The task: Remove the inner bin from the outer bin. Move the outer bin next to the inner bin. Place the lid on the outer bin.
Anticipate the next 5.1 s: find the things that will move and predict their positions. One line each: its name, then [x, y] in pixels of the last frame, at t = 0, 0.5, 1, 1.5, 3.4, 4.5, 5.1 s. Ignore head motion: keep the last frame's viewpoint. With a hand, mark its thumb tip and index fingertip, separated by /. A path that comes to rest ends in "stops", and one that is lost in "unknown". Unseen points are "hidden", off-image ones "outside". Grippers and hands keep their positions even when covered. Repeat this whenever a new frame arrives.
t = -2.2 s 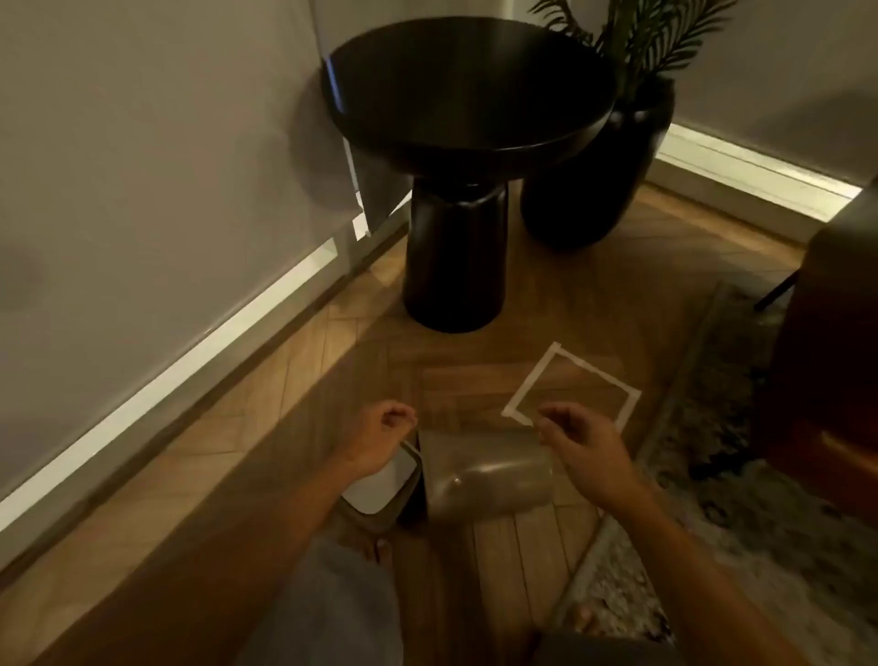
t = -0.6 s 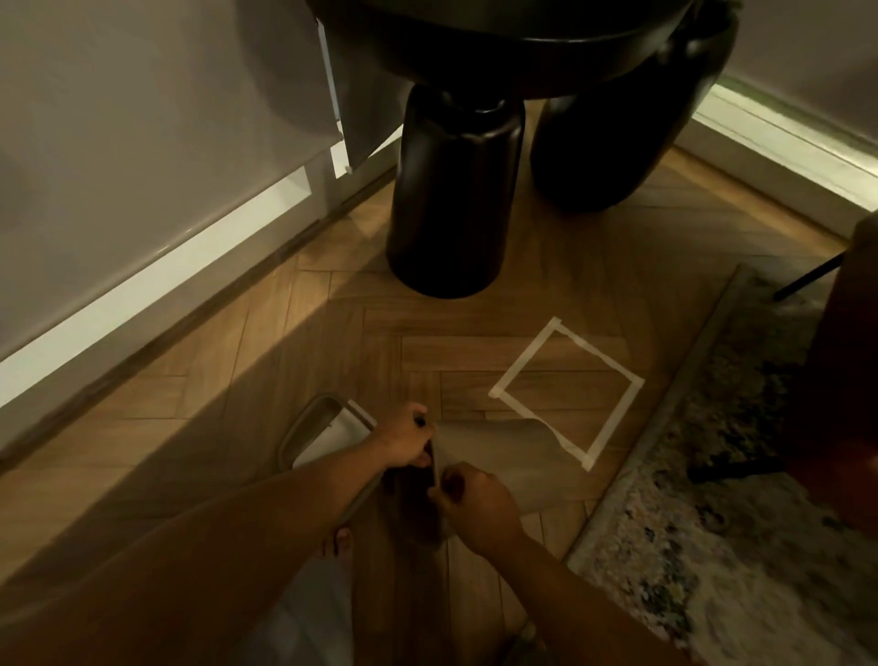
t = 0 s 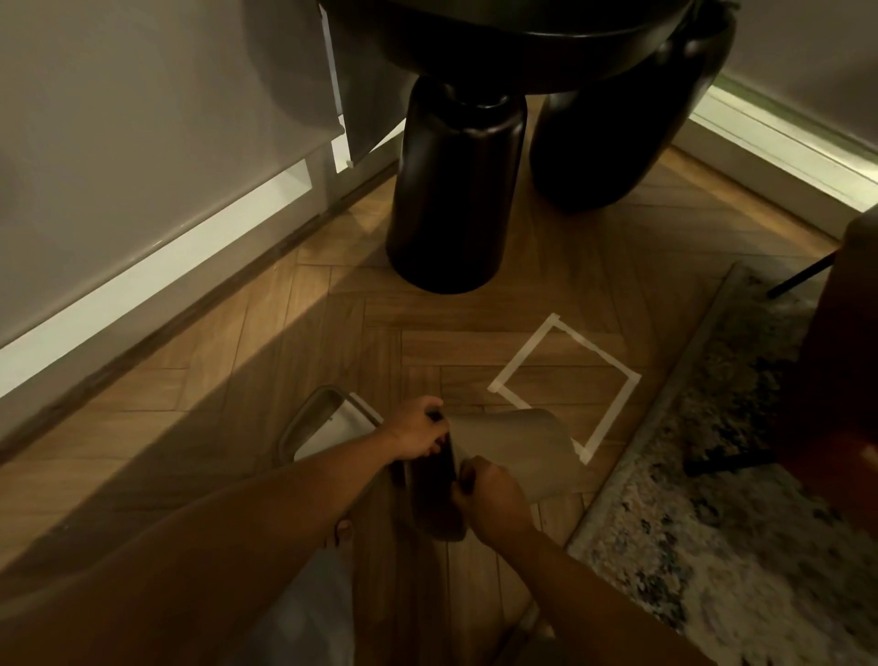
beige plastic trash bin body: [491, 464] [471, 451] [481, 435] [518, 450] [520, 496] stops
beige bin lid with white swing flap: [329, 433] [329, 433] [329, 433] [329, 433] [328, 440] [359, 396] [447, 394]
left hand: [449, 422]/[443, 402] [436, 428]/[412, 408] [425, 412]/[434, 400] [483, 404]/[491, 387] [296, 447]/[286, 431] [338, 333]/[335, 337] [463, 397]/[461, 385]
right hand: [456, 486]/[463, 485] [485, 450]/[493, 451] [546, 437]/[547, 438] [575, 489]/[589, 474] [356, 444]/[373, 418] [444, 397]/[454, 378] [490, 381]/[474, 388]

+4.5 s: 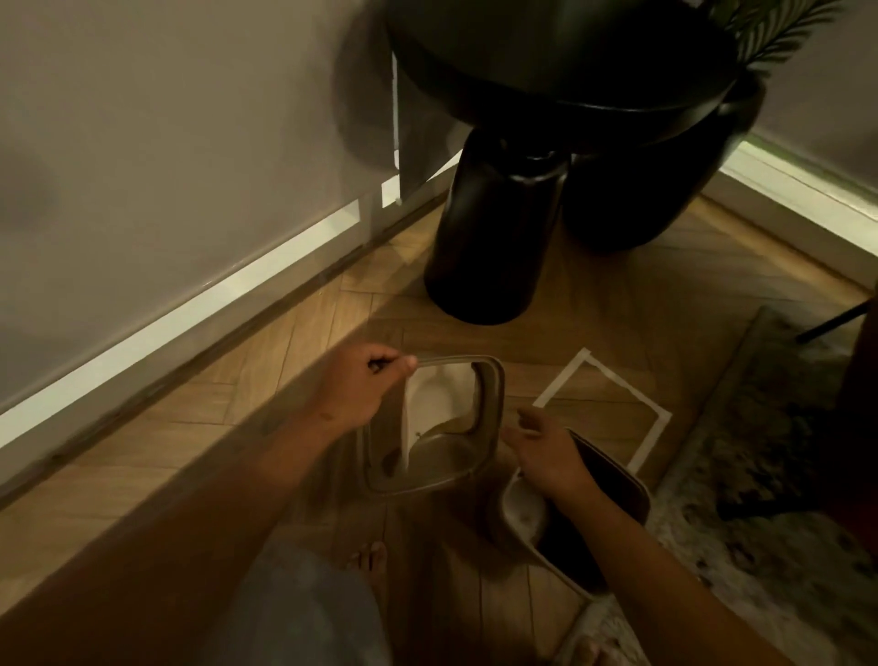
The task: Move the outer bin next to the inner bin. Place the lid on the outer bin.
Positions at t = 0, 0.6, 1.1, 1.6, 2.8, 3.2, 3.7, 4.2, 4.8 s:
beige bin lid with white swing flap: [434, 420] [518, 423] [590, 426] [635, 444] [602, 511] [600, 506] [608, 514] [601, 506] [601, 508]
left hand: [415, 361]/[413, 365] [533, 427]/[528, 416] [562, 383]/[524, 355] [586, 407]/[569, 394] [545, 482]/[536, 451] [544, 479]/[533, 450] [581, 484]/[582, 423] [570, 454]/[581, 418] [539, 536]/[545, 449]
right hand: [503, 426]/[510, 408] [550, 413]/[532, 418] [655, 422]/[631, 426] [709, 465]/[716, 454] [649, 529]/[658, 507] [644, 528]/[651, 503] [630, 515]/[669, 485] [659, 508]/[668, 482] [582, 579]/[645, 527]

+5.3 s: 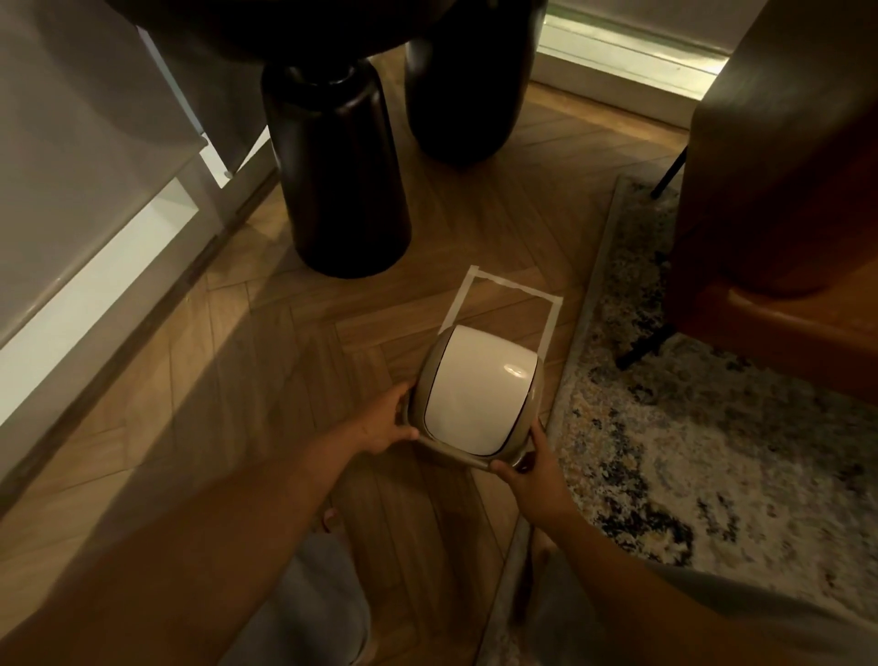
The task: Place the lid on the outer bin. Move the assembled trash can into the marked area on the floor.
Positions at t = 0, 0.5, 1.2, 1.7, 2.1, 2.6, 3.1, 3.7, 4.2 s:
beige plastic trash bin body: hidden hidden hidden hidden [473, 428] [482, 387] [487, 366] [496, 347] [519, 291]
beige bin lid with white swing flap: [476, 394] [474, 399] [473, 398] [473, 394] [481, 383] [490, 347] [500, 314] [513, 299] [537, 246]
left hand: [416, 435]/[414, 378] [403, 429]/[404, 391] [448, 334]/[451, 323] [444, 381]/[436, 348] [437, 387]/[425, 361] [441, 344]/[439, 327] [451, 302]/[455, 291] [470, 291]/[468, 279] [499, 232]/[497, 227]
right hand: [493, 467]/[521, 411] [502, 469]/[531, 410] [531, 340]/[526, 346] [492, 413]/[523, 369] [486, 424]/[534, 391] [506, 383]/[542, 357] [523, 340]/[551, 318] [531, 328]/[567, 305] [551, 270]/[584, 249]

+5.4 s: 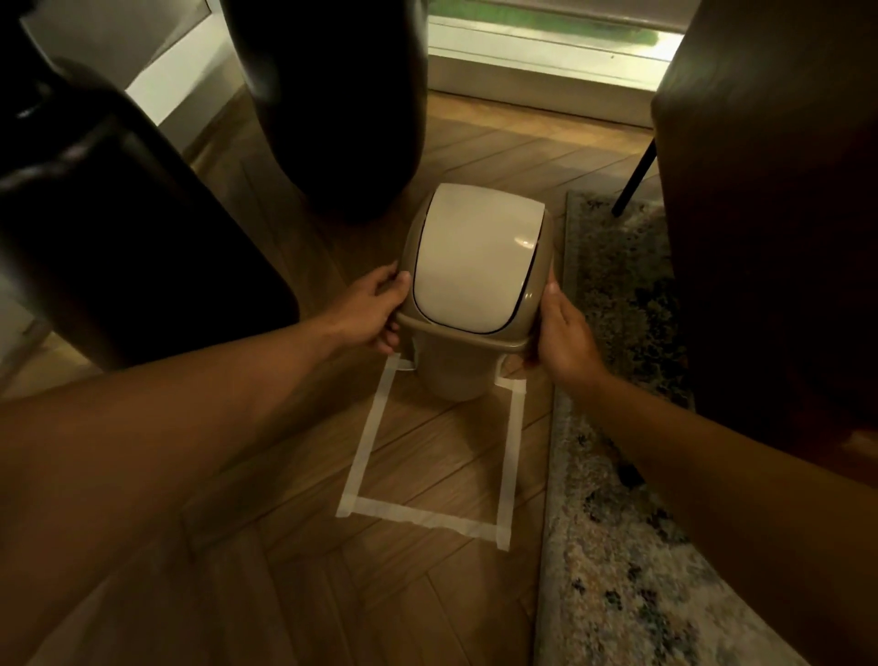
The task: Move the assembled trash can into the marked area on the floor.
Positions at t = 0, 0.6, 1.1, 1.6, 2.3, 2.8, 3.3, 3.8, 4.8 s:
beige plastic trash bin body: [460, 365] [456, 371] [453, 399] [437, 486] [437, 488] [439, 462] [439, 459] [441, 470] [437, 480]
beige bin lid with white swing flap: [476, 264] [474, 265] [471, 291] [453, 371] [459, 372] [460, 349] [460, 347] [461, 359] [460, 364]
left hand: [406, 277]/[399, 262] [416, 290]/[397, 264] [410, 322]/[398, 297] [380, 401]/[361, 354] [377, 410]/[362, 360] [380, 396]/[367, 345] [363, 395]/[360, 350] [365, 408]/[362, 361] [408, 435]/[385, 321]
right hand: [553, 282]/[533, 278] [500, 320]/[540, 289] [498, 348]/[542, 314] [517, 439]/[542, 393] [536, 430]/[545, 394] [533, 412]/[543, 365] [528, 416]/[541, 380] [537, 429]/[550, 387] [479, 466]/[540, 356]

